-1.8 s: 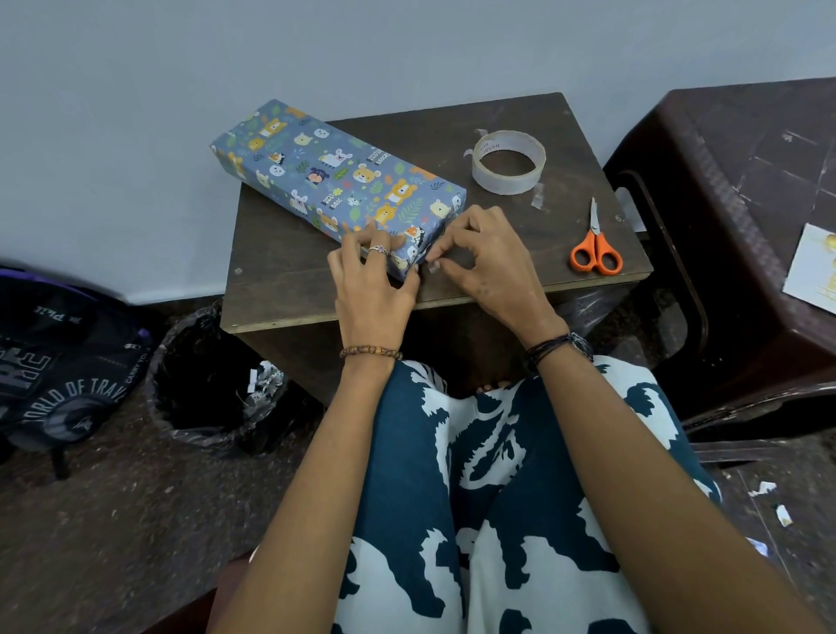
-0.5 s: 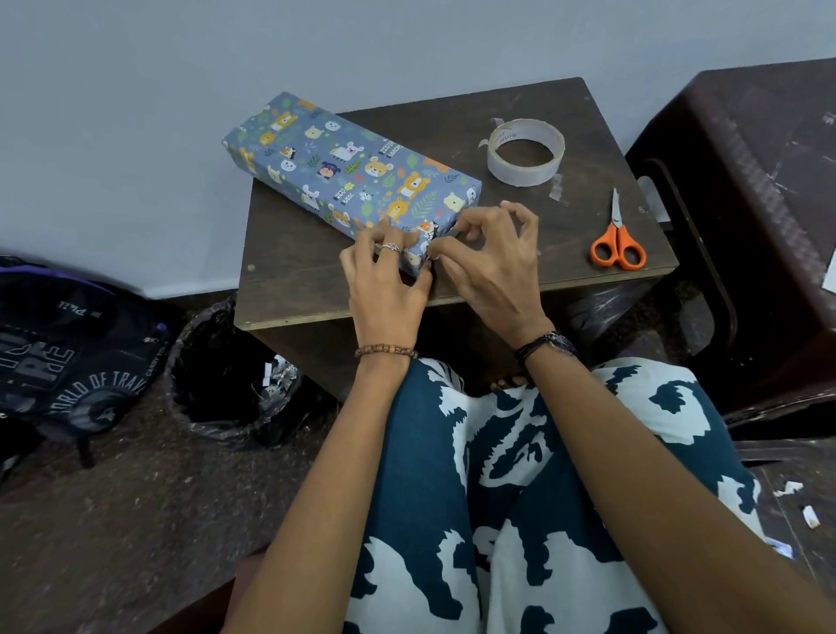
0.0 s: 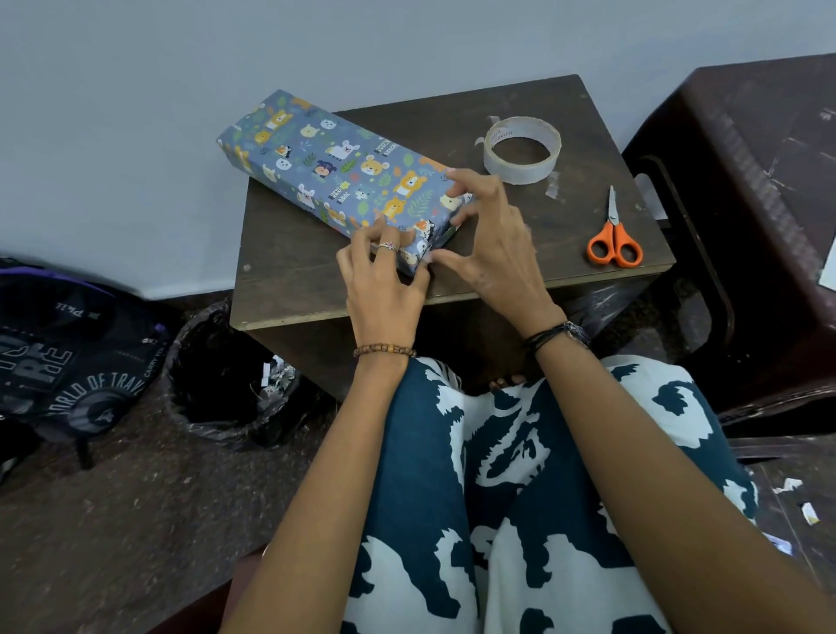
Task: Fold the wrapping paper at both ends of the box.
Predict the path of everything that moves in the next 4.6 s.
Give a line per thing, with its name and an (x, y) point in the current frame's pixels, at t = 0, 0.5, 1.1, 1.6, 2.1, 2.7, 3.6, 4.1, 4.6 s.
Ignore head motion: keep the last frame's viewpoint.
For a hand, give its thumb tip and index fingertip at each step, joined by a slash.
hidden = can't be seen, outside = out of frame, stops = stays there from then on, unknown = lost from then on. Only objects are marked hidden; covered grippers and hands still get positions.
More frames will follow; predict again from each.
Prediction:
gift box wrapped in blue animal paper: (345, 177) (343, 176) (346, 175) (350, 174) (354, 174) (375, 184) (381, 233) stops
left hand: (430, 258)/(403, 221) (428, 259)/(408, 223) (421, 251)/(411, 239) (404, 243)/(411, 231) (418, 244)/(405, 235) (372, 239)/(374, 227) (460, 240)/(456, 260) (424, 183)/(423, 183) (430, 201)/(424, 191)
right hand: (425, 259)/(446, 174) (420, 254)/(444, 166) (457, 251)/(445, 191) (485, 203)/(465, 173) (474, 208)/(463, 178) (424, 219)/(481, 164) (520, 202)/(512, 171) (489, 134)/(482, 133) (460, 125)/(443, 135)

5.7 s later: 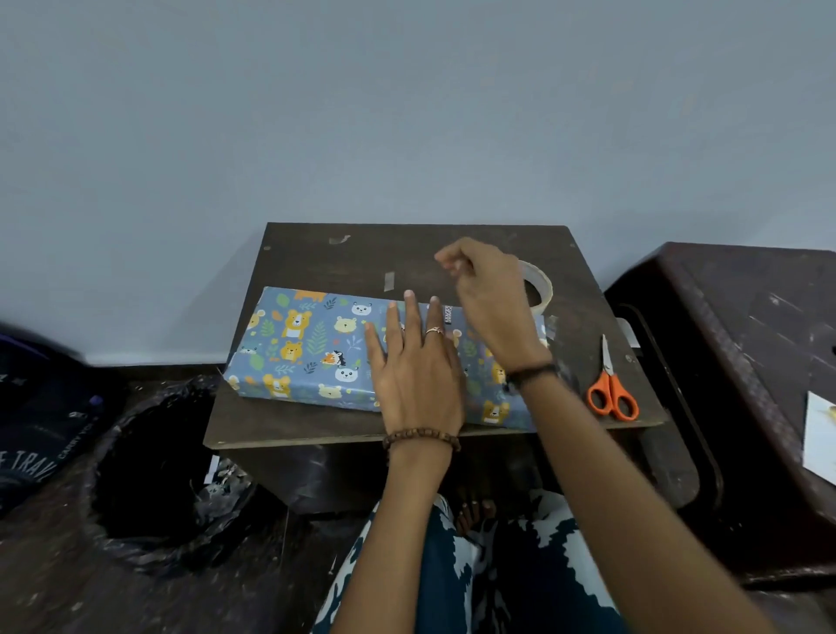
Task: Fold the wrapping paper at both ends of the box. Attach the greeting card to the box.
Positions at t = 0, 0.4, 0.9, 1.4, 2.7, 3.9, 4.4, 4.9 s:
white Happy Birthday card: (822, 437) (822, 437) (822, 437) (822, 437) (460, 344) (418, 327) stops
small strip of clear tape: (498, 259) (498, 259) (498, 259) (498, 259) (498, 259) hidden (488, 258) (491, 223)
left hand: (444, 338)/(431, 322) (407, 341)/(386, 300) (365, 366)/(346, 333) (705, 429)/(723, 396) (458, 357)/(435, 331) (414, 324)/(415, 315) (415, 323)/(418, 314) (417, 327)/(420, 320)
right hand: (470, 276)/(440, 260) (488, 362)/(489, 333) (517, 376)/(528, 334) (731, 441)/(715, 388) (517, 387)/(540, 339) (493, 261)/(503, 252) (498, 249)/(490, 258) (496, 209)/(488, 216)

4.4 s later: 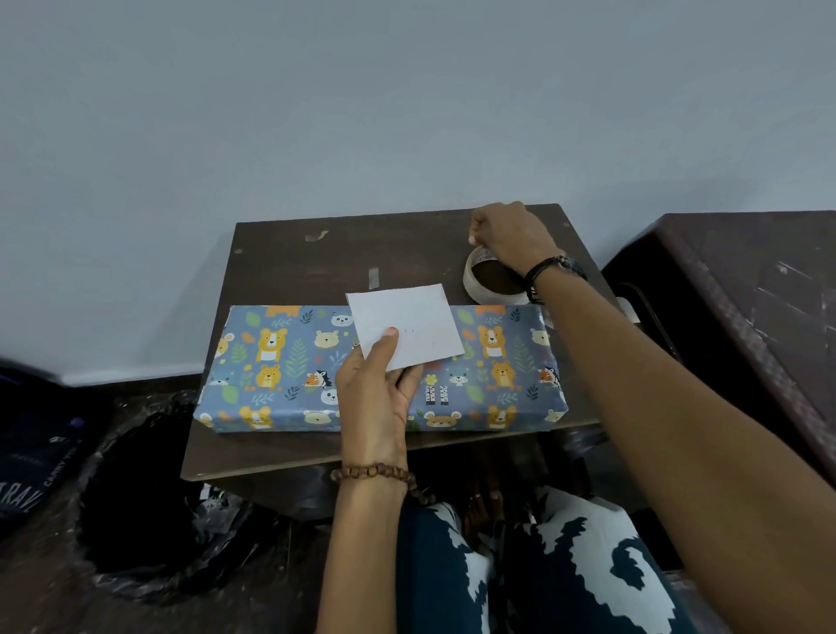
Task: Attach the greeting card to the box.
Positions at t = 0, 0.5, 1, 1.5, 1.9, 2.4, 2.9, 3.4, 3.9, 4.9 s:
white Happy Birthday card: (405, 325) (407, 327) (444, 323) (441, 335) (418, 312) (428, 318) (426, 321) (426, 319) (421, 325) (435, 336)
small strip of clear tape: (474, 243) (473, 206) (512, 288) (519, 285) (471, 298) (450, 316) (444, 322) (427, 334) (420, 334) (432, 339)
left hand: (397, 324)/(400, 315) (400, 328)/(402, 321) (422, 352)/(451, 359) (374, 360)/(429, 360) (373, 291)/(430, 289) (437, 346)/(429, 324) (437, 347)/(429, 324) (436, 344)/(433, 322) (409, 335)/(426, 324) (426, 335)/(436, 333)
right hand: (484, 232)/(477, 243) (478, 189)/(470, 198) (523, 280)/(498, 299) (536, 275)/(487, 302) (489, 285)/(442, 303) (450, 305)/(469, 313) (450, 318)/(450, 321) (435, 331)/(431, 327) (423, 343)/(419, 327) (428, 334)/(460, 316)

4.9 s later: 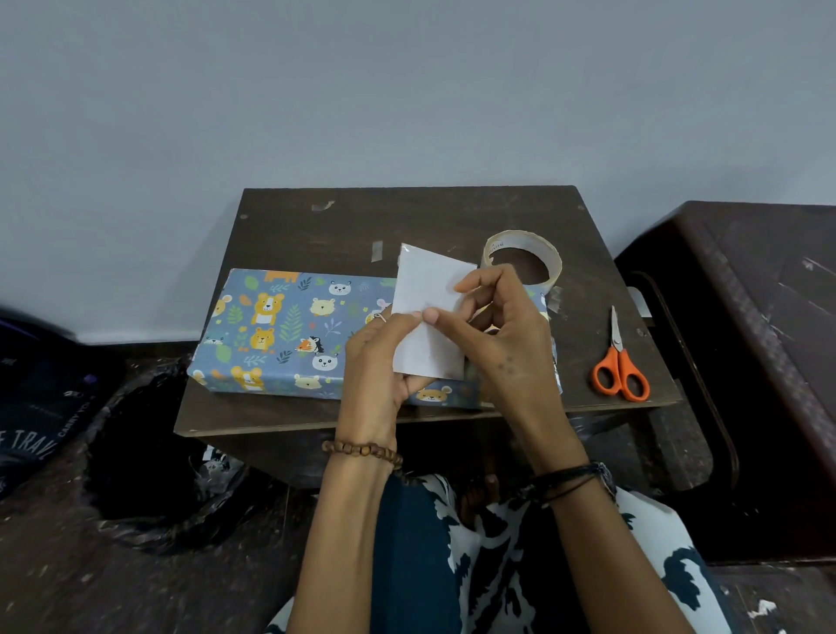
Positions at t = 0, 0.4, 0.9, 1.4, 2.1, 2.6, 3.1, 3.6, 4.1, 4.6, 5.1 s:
white Happy Birthday card: (432, 310) (452, 321) (443, 321) (420, 286) (395, 300) (388, 308) (381, 309) (390, 313) stops
small strip of clear tape: (428, 312) (449, 320) (449, 314) (418, 291) hidden hidden hidden hidden hidden hidden hidden
left hand: (422, 308)/(432, 306) (445, 324)/(456, 313) (437, 317)/(446, 304) (426, 292)/(374, 287) (379, 291)/(389, 292) (372, 301)/(368, 282) (373, 305)/(308, 230) (376, 305)/(312, 224) (370, 311)/(371, 285) stops
right hand: (424, 306)/(457, 290) (446, 314)/(497, 242) (490, 277)/(464, 257) (418, 286)/(423, 266) (424, 330)/(384, 289) (430, 289)/(440, 253) (412, 313)/(425, 273) (420, 318)/(426, 278) (418, 318)/(418, 285) (432, 346)/(400, 314) (428, 338)/(403, 316)

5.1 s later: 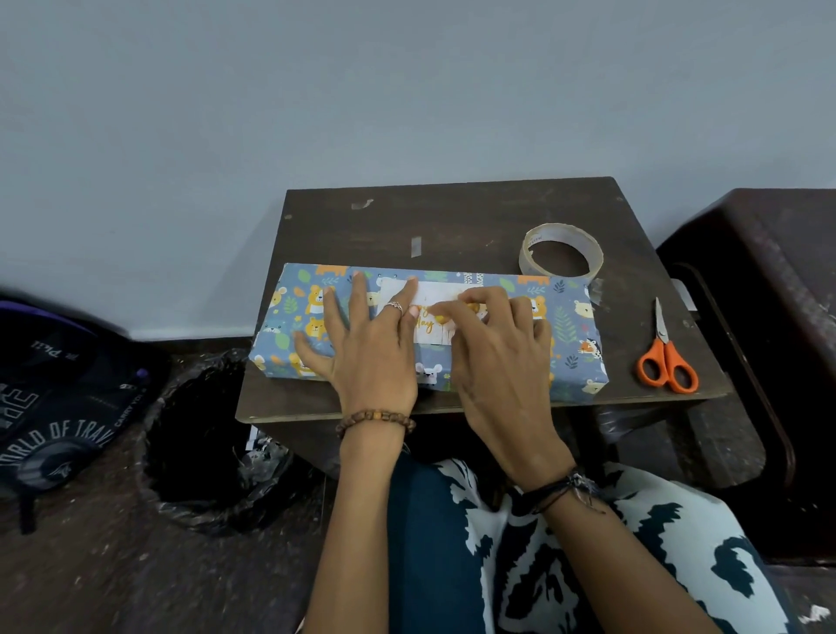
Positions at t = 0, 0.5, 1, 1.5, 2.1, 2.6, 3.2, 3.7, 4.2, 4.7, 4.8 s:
gift box wrapped in blue animal paper: (426, 329) (426, 329) (426, 329) (426, 329) (426, 329) (426, 329) (426, 329) (426, 329) (423, 325) (430, 308) (434, 280)
roll of clear tape: (560, 256) (560, 256) (572, 242) (833, 199) (827, 237) stops
orange-handled scissors: (665, 356) (665, 356) (665, 356) (665, 356) (665, 356) (762, 316) outside outside stops
left hand: (412, 305)/(415, 280) (490, 273)/(484, 257) (528, 231)/(525, 236) (764, 195)/(771, 173) (675, 284)/(678, 291) (742, 318)/(758, 323) outside (707, 278)/(732, 259) (397, 351)/(353, 292) (382, 314)/(286, 253) (386, 292)/(290, 230)
right hand: (469, 330)/(443, 309) (550, 248)/(532, 245) (631, 260)/(611, 243) outside (732, 294)/(709, 311) (796, 312)/(779, 286) outside (724, 259)/(726, 243) (502, 376)/(525, 299) (519, 382)/(558, 278) (531, 356)/(583, 254)

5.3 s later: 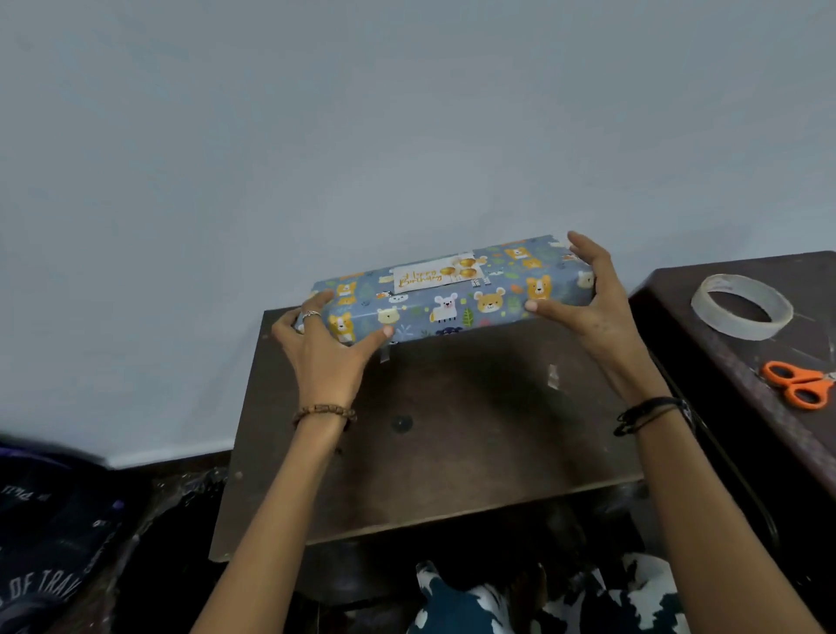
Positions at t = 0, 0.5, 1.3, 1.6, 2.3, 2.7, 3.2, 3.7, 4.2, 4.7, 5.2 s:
gift box wrapped in blue animal paper: (444, 290) (448, 292) (443, 300) (438, 370) (432, 376) (432, 376) (433, 375) (440, 279) (439, 305) (443, 295) (442, 297)
left hand: (390, 327)/(337, 290) (392, 316)/(360, 296) (469, 285)/(464, 244) (482, 326)/(468, 305) (463, 323)/(457, 302) (463, 321)/(456, 298) (471, 324)/(458, 298) (464, 295)/(484, 238) (434, 370)/(462, 310) (467, 346)/(490, 293) (534, 423)/(514, 384)
right hand: (525, 304)/(567, 236) (528, 293)/(533, 280) (562, 282)/(561, 270) (545, 310)/(566, 272) (477, 374)/(500, 328) (542, 332)/(570, 309) (555, 367)/(525, 350) (566, 344)/(547, 314) (542, 320)/(560, 307) (548, 339)/(547, 321) (547, 372)/(547, 380)

